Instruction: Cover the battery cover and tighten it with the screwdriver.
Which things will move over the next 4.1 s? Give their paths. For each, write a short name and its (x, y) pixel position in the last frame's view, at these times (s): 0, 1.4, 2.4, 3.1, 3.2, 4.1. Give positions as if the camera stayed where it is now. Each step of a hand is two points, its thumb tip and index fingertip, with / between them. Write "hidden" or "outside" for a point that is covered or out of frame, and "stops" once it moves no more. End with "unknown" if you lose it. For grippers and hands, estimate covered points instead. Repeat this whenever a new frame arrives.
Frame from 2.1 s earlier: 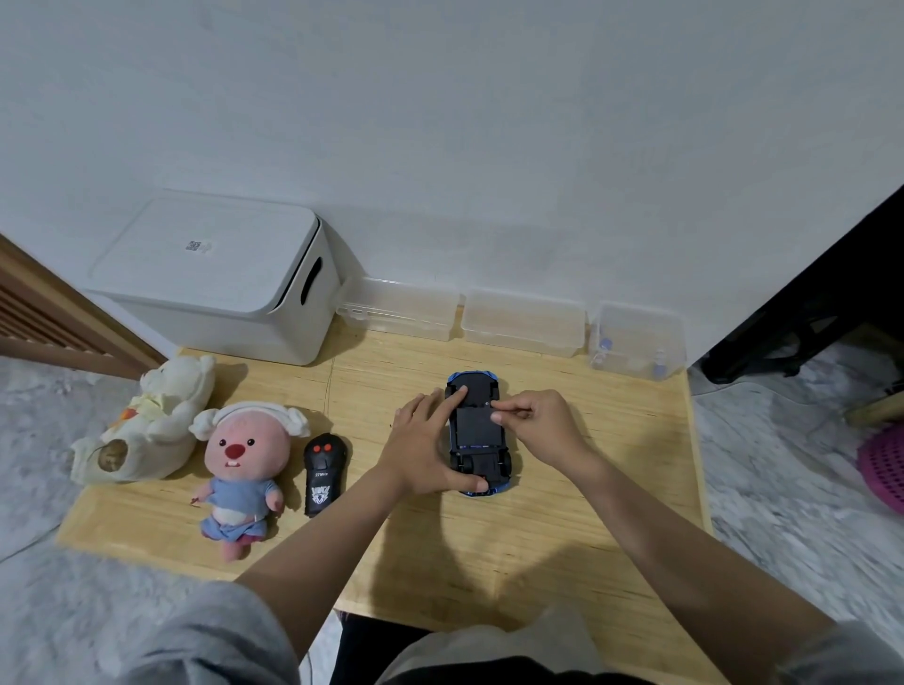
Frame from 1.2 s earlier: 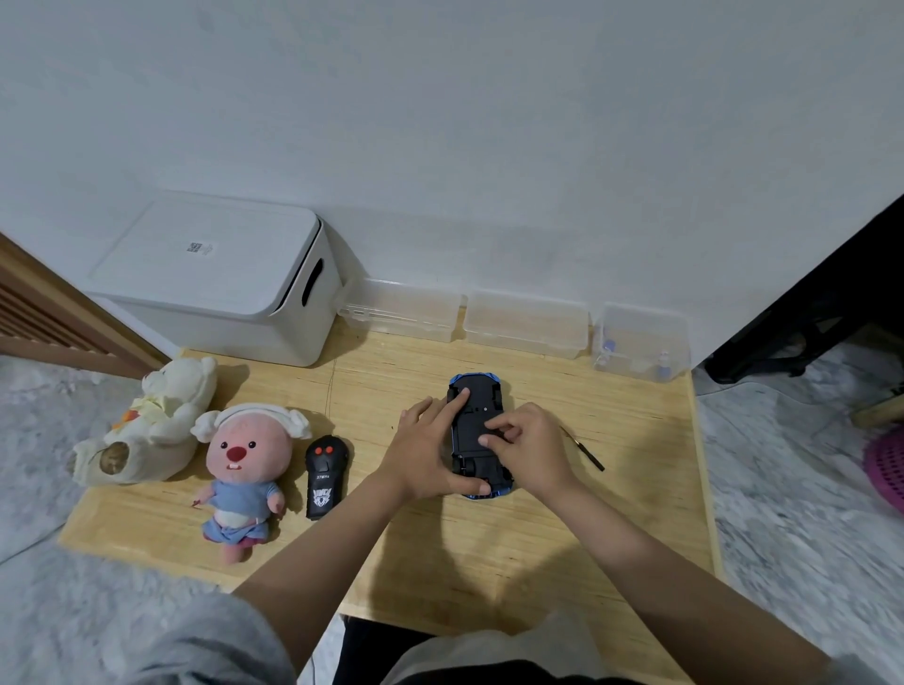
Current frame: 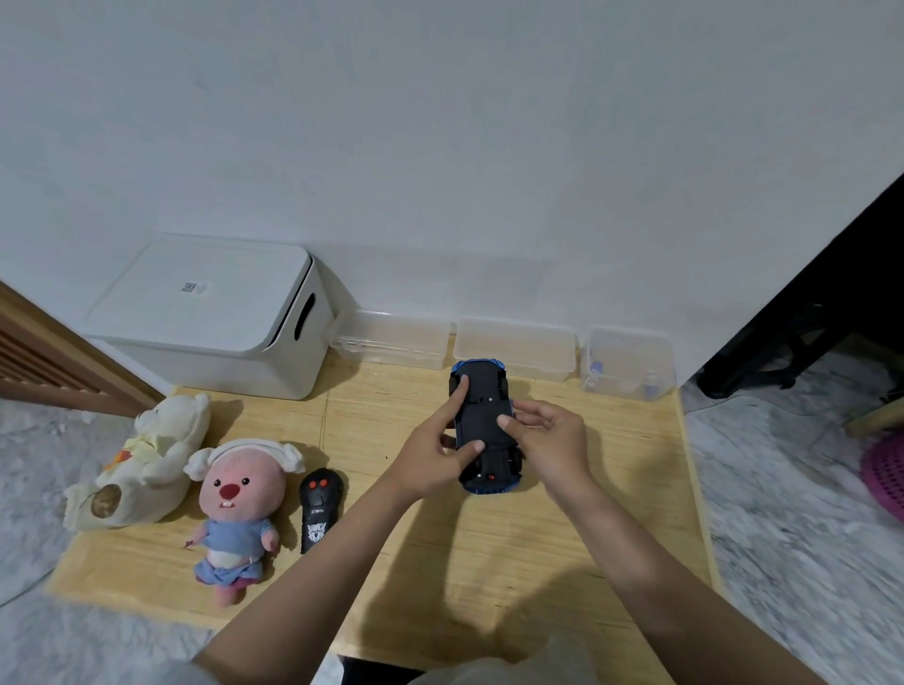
blue toy car: (484, 427) (488, 440) (505, 427) (509, 419) (508, 418) (500, 412)
black battery cover: (484, 422) (490, 437) (507, 423) (510, 415) (509, 414) (502, 409)
small black screwdriver: hidden (578, 472) (557, 402) (552, 394) (552, 393) (546, 388)
left hand: (479, 442)/(467, 377) (475, 441)/(475, 390) (491, 431)/(491, 378) (493, 423)/(490, 369) stops
right hand: (499, 419)/(511, 402) (585, 489)/(585, 487) (567, 396)/(563, 397) (560, 392)/(557, 391) (561, 389)/(560, 388) (527, 382)/(537, 393)

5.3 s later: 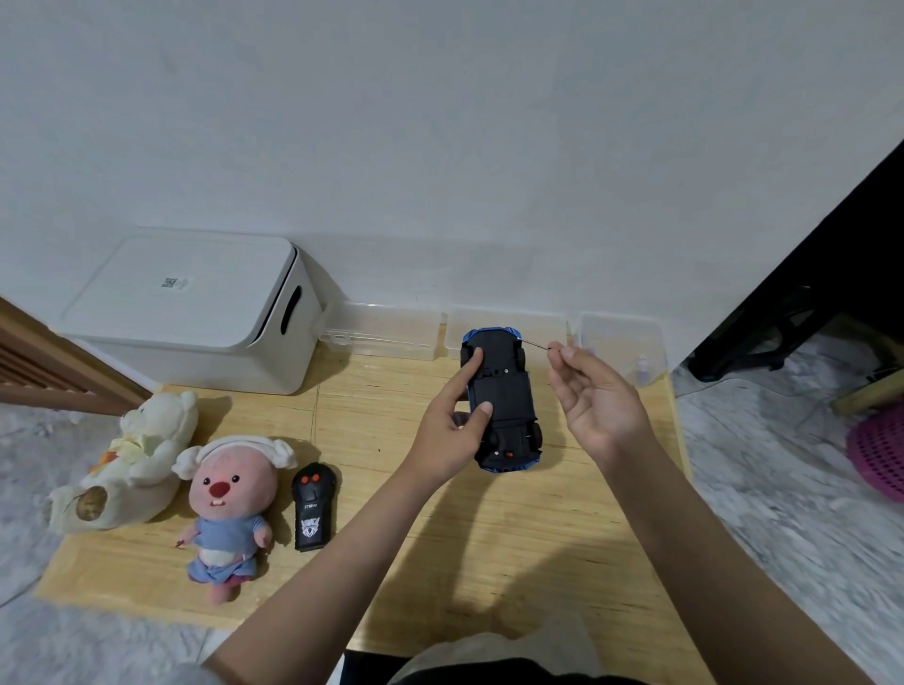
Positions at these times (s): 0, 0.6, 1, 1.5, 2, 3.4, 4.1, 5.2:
blue toy car: (501, 400) (504, 400) (505, 398) (504, 397) (503, 397) (497, 390) (494, 385) (489, 382)
black battery cover: (503, 394) (506, 396) (506, 394) (505, 393) (505, 393) (499, 388) (495, 382) (490, 379)
small black screwdriver: (551, 349) (548, 366) (549, 364) (544, 362) (544, 364) (535, 354) (530, 346) (526, 343)
left hand: (486, 403)/(480, 349) (488, 403)/(482, 350) (488, 401)/(483, 348) (488, 401)/(484, 346) (488, 400)/(484, 344) (484, 398)/(477, 342) (480, 389)/(474, 334) (474, 387)/(467, 333)
right hand: (562, 352)/(563, 346) (557, 358)/(551, 356) (559, 357)/(553, 356) (550, 356)/(547, 355) (552, 359)/(547, 359) (527, 349)/(528, 352) (512, 348)/(512, 345) (536, 338)/(525, 337)

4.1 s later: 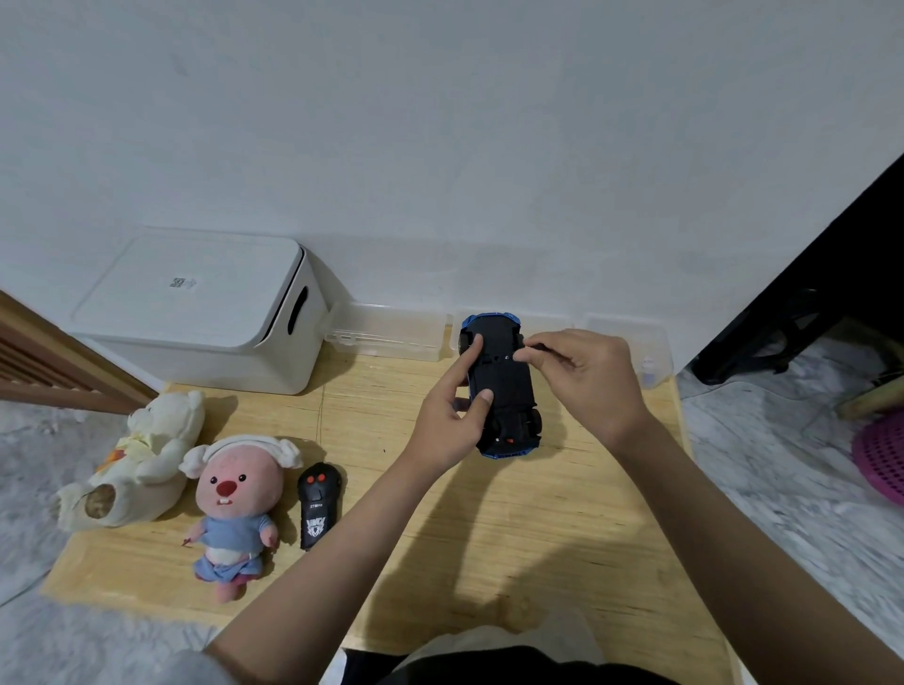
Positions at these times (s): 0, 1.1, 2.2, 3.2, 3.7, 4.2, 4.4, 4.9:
right hand: (519, 349)/(519, 347) (543, 340)/(532, 338) (542, 351)/(540, 349) (526, 336)/(544, 346) (541, 335)/(548, 347) (530, 323)/(576, 372) (531, 317)/(579, 365) (524, 336)/(563, 345)

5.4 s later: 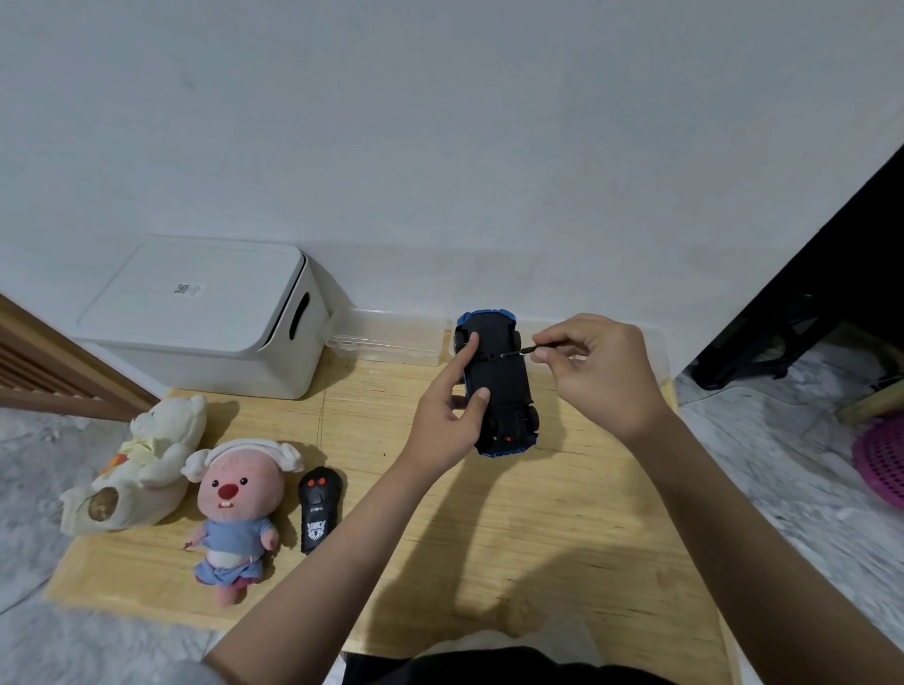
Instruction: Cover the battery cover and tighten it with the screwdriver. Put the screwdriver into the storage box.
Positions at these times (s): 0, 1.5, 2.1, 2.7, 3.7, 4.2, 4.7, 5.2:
blue toy car: (496, 383) (484, 411) (454, 412) (463, 442) (476, 446) (448, 437) stops
black battery cover: (499, 379) (485, 410) hidden hidden hidden hidden hidden hidden
small black screwdriver: (533, 349) (536, 388) (525, 415) (529, 427) (546, 431) (451, 363) (417, 333) (395, 338)
left hand: (484, 388)/(476, 333) (470, 410)/(469, 362) (462, 440)/(468, 386) (474, 436)/(459, 380) (509, 448)/(494, 400) (392, 385)/(366, 349) (387, 387)/(354, 342) (387, 388)/(358, 338)
right hand: (540, 348)/(532, 339) (544, 403)/(541, 395) (525, 429)/(528, 422) (530, 441)/(532, 435) (550, 440)/(546, 436) (446, 375)/(446, 364) (410, 339)/(408, 340) (424, 344)/(402, 327)

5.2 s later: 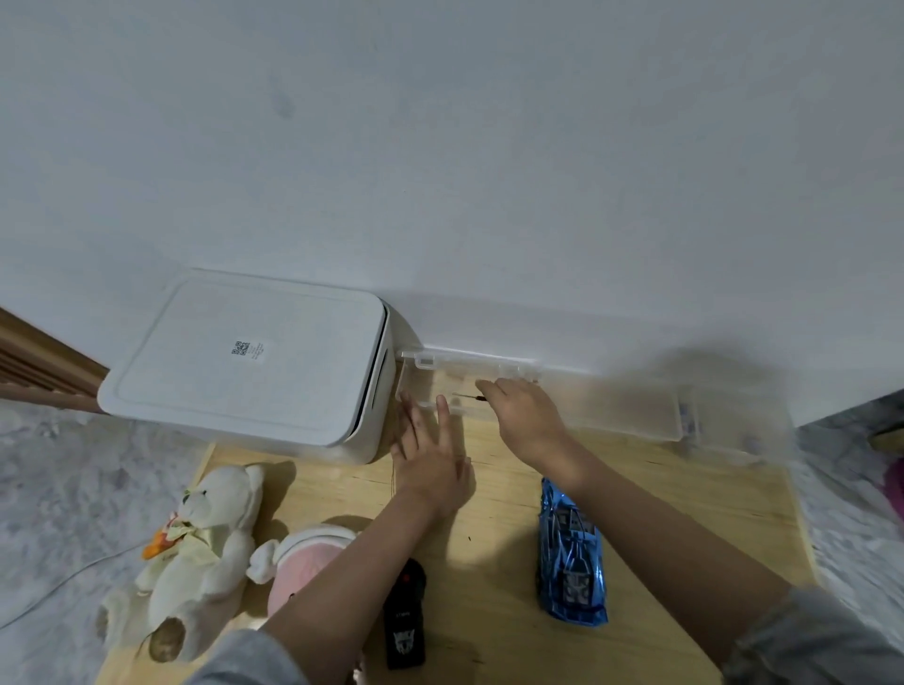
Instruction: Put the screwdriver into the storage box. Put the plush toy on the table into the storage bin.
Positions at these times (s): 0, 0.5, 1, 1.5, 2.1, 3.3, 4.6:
clear plastic box with hinged lid: (463, 384) (464, 384) (469, 383) (472, 382) (465, 409) stops
white storage bin lid: (249, 353) (249, 353) (249, 353) (249, 353) (249, 353) (660, 608) outside
left hand: (468, 456)/(435, 395) (467, 456)/(436, 394) (462, 451)/(422, 389) (455, 447)/(425, 384) (226, 361)/(189, 325) outside/(514, 667) (305, 665)/(294, 605)
right hand: (514, 408)/(486, 384) (490, 401)/(483, 387) (496, 408)/(492, 392) (493, 411)/(492, 401) (376, 390)/(390, 374) outside outside/(410, 623)

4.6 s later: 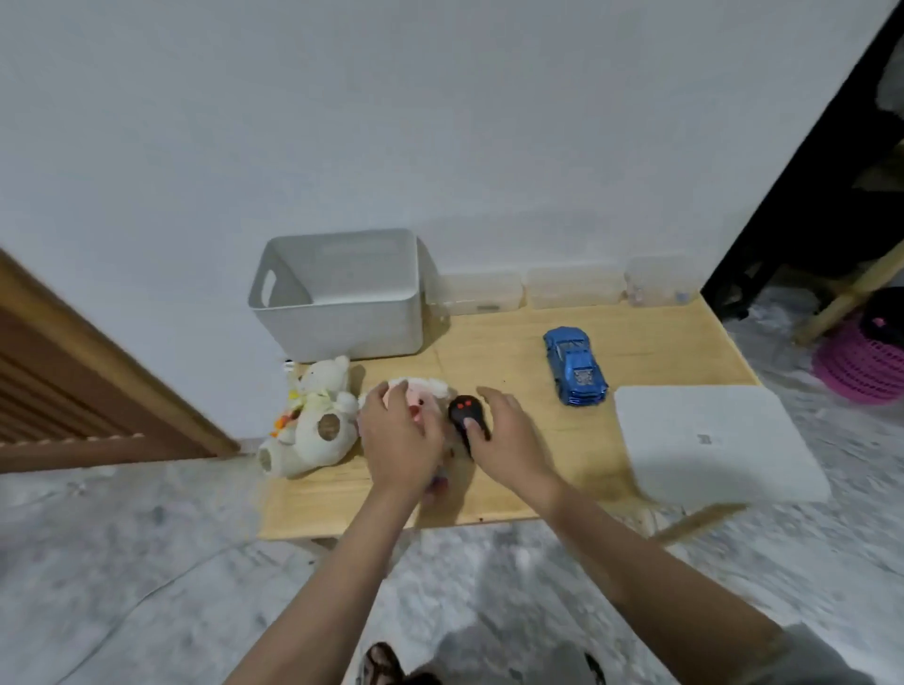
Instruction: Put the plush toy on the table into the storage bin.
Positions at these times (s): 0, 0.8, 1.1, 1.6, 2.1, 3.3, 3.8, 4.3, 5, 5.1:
white teddy bear: (314, 419) (325, 414) (328, 415) (272, 280) (330, 269) (340, 296) stops
pink plush toy in blue dress: (421, 428) (414, 435) (421, 433) (379, 277) (386, 279) (400, 298) stops
black remote control: (470, 424) (470, 424) (470, 424) (470, 424) (470, 424) (455, 412) (457, 378) (357, 259) (367, 293) (366, 295)
small colorful toy figure: (287, 412) (287, 412) (287, 412) (287, 412) (287, 412) (288, 396) (277, 374) (304, 254) hidden hidden
left hand: (424, 400)/(403, 387) (361, 393)/(341, 374) (344, 399)/(343, 375) (285, 264)/(281, 230) (331, 282)/(331, 249) (289, 411)/(288, 387) (297, 390)/(285, 360) (313, 267)/(312, 262) (314, 302)/(309, 303) (311, 302)/(310, 304)
right hand: (471, 415)/(480, 382) (386, 431)/(414, 392) (391, 429)/(420, 388) (339, 265)/(377, 223) (369, 264)/(385, 238) (441, 418)/(452, 383) (441, 380)/(461, 349) (357, 272)/(344, 247) (361, 290)/(354, 289) (358, 291)/(353, 289)

